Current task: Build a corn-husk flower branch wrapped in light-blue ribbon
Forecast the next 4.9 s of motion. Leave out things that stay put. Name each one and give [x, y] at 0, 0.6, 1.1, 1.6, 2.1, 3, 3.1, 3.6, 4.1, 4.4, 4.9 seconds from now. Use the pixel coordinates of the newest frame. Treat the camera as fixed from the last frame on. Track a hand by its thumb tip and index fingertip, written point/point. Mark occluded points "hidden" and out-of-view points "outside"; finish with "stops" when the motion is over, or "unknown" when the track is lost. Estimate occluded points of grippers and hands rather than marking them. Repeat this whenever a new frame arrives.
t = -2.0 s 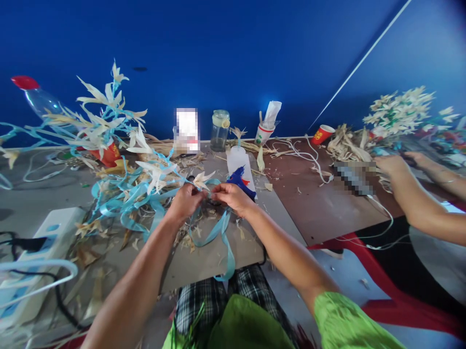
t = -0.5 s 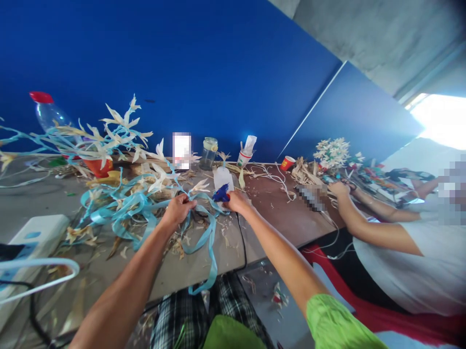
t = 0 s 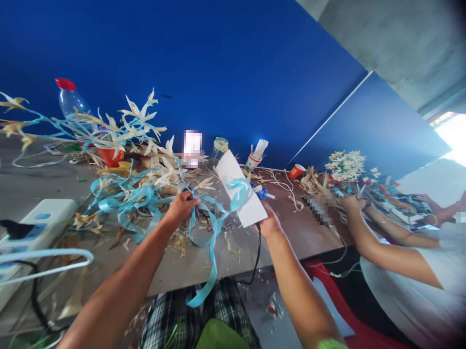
blue hot glue gun: [259, 195] [242, 194] [250, 197] [239, 213] [229, 217] [228, 216] [227, 216] [231, 216] [225, 216] [228, 216] [231, 217]
white paper sheet: [240, 189] [239, 182] [225, 190] stops
right hand: [254, 198]/[247, 201] [240, 202]/[242, 198] [249, 196]/[242, 199] [239, 218]/[227, 220] [227, 222]/[219, 225] [227, 222]/[220, 226] [227, 222]/[220, 225] [231, 221]/[223, 225] [224, 223]/[220, 227] [226, 223]/[222, 228] [229, 223]/[224, 229]

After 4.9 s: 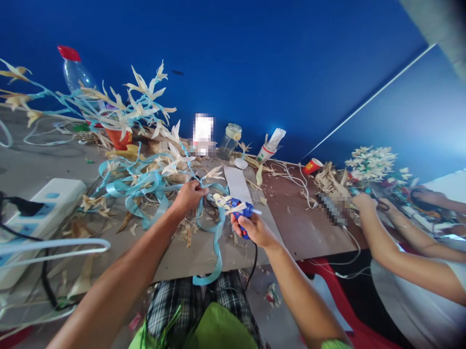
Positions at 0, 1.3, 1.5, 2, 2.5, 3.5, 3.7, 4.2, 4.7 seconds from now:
corn-husk flower branch with blue stem: [186, 160] [186, 160] [187, 159] [191, 160] [198, 158] [203, 161] [206, 161] [206, 149] [188, 159]
blue hot glue gun: [241, 210] [252, 192] [245, 190] [243, 195] stops
left hand: [209, 190]/[201, 195] [209, 190]/[201, 196] [210, 190]/[203, 195] [212, 192]/[203, 195] [208, 191]/[200, 194] [213, 188]/[210, 185] [213, 187]/[210, 188] [214, 187]/[209, 191] [217, 184]/[211, 192]
right hand: [238, 217]/[232, 223] [247, 201]/[251, 197] [243, 200]/[247, 197] [214, 196]/[211, 198] [210, 202]/[209, 204] [217, 200]/[214, 203] [216, 201]/[216, 204] [216, 201]/[215, 203] [217, 199]/[217, 200]

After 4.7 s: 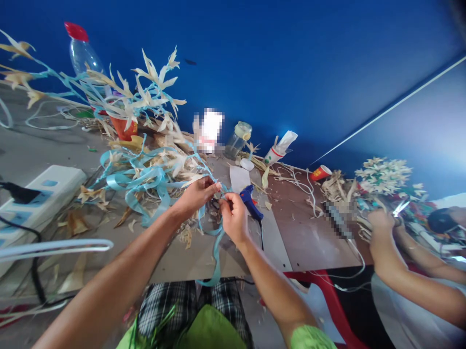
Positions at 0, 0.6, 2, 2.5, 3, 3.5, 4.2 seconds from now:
corn-husk flower branch with blue stem: [195, 155] [188, 154] [214, 153] [193, 153] [202, 161] [199, 141] [215, 154]
left hand: [223, 185]/[217, 192] [210, 172]/[207, 176] [215, 179]/[220, 176] [221, 179]/[210, 182] [220, 179]/[222, 179] [222, 183]/[218, 185] [222, 183]/[222, 184]
right hand: [222, 200]/[222, 202] [219, 205]/[219, 208] [225, 201]/[225, 203] [222, 203]/[222, 206] [227, 200]/[228, 202] [231, 198]/[231, 198] [219, 205]/[221, 209]

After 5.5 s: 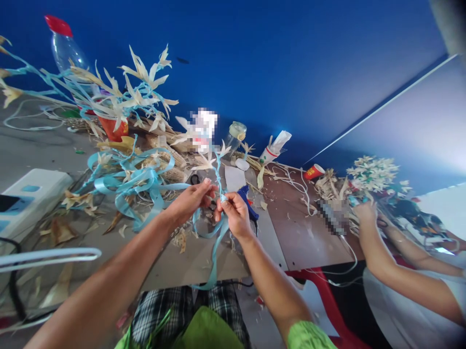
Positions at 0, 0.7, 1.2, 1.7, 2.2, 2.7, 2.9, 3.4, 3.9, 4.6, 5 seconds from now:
corn-husk flower branch with blue stem: [216, 158] [207, 155] [200, 152] [196, 155] [204, 155] [208, 156] [207, 155] [200, 151] [203, 154] stops
long light-blue ribbon: [221, 230] [219, 230] [220, 230] [222, 226] [221, 229] [217, 232] [218, 230] [212, 235] [213, 232] [218, 235] [221, 236]
black-handled scissors: hidden hidden hidden hidden hidden [214, 205] [219, 202] [237, 201] [268, 183] [225, 186] [224, 183]
left hand: [212, 179]/[218, 191] [219, 193]/[215, 196] [217, 190]/[215, 195] [214, 182]/[211, 191] [214, 185]/[212, 189] [214, 187]/[212, 195] [213, 184]/[214, 190] [208, 178]/[209, 185] [212, 181]/[212, 186] [219, 187]/[219, 191] [222, 188]/[217, 197]
right hand: [223, 202]/[223, 206] [220, 203]/[221, 207] [216, 201]/[219, 203] [219, 200]/[219, 205] [217, 206]/[211, 201] [215, 211]/[211, 201] [223, 208]/[217, 203] [243, 204]/[240, 199] [270, 177]/[270, 177] [224, 195]/[223, 195] [225, 195]/[219, 179]

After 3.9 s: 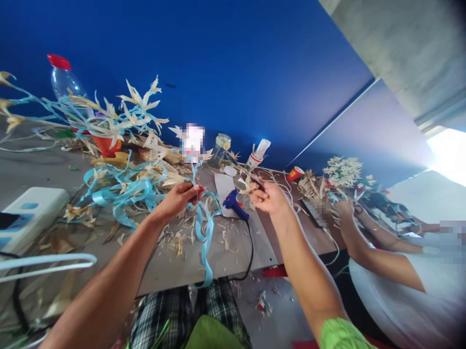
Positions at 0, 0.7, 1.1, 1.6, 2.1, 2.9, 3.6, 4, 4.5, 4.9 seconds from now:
corn-husk flower branch with blue stem: [194, 163] [194, 162] [195, 162] [159, 152] [166, 152] [168, 150] [167, 157] stops
black-handled scissors: [252, 184] [215, 190] [214, 187] [230, 193] [227, 204] [220, 212] [214, 205] [209, 204] stops
left hand: [203, 185]/[204, 191] [209, 190]/[210, 195] [212, 191]/[208, 200] [192, 178]/[192, 183] [191, 178]/[190, 185] [194, 179]/[190, 185] [193, 179]/[194, 185] [193, 178]/[193, 183] [199, 184]/[203, 187] [195, 182]/[203, 185]
right hand: [253, 179]/[253, 179] [215, 198]/[214, 199] [215, 197]/[209, 184] [240, 193]/[222, 198] [242, 210]/[223, 210] [232, 216]/[216, 223] [224, 209]/[206, 215] [216, 212]/[203, 213] [218, 211]/[203, 212] [220, 209]/[203, 212]

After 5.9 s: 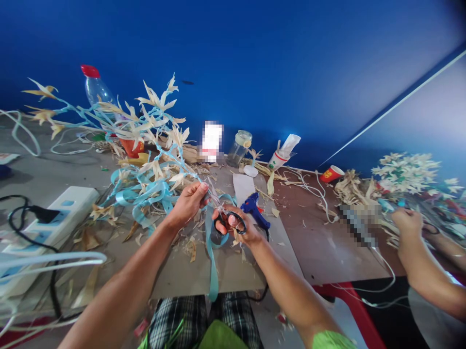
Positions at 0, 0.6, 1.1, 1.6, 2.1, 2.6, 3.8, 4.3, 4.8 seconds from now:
black-handled scissors: [221, 208] [221, 211] [220, 210] [219, 208] [222, 208] [223, 208] [223, 208] [222, 209] [236, 198]
left hand: [207, 185]/[203, 198] [206, 184]/[203, 197] [207, 184]/[204, 199] [211, 186]/[208, 199] [214, 187]/[208, 201] [215, 190]/[212, 206] [214, 192]/[208, 206] [215, 192]/[207, 207] [215, 190]/[219, 196]
right hand: [232, 219]/[214, 219] [233, 217]/[215, 219] [234, 219]/[215, 220] [227, 224]/[213, 218] [231, 219]/[215, 218] [230, 220]/[216, 218] [227, 218]/[217, 221] [226, 220]/[215, 222] [229, 206]/[229, 201]

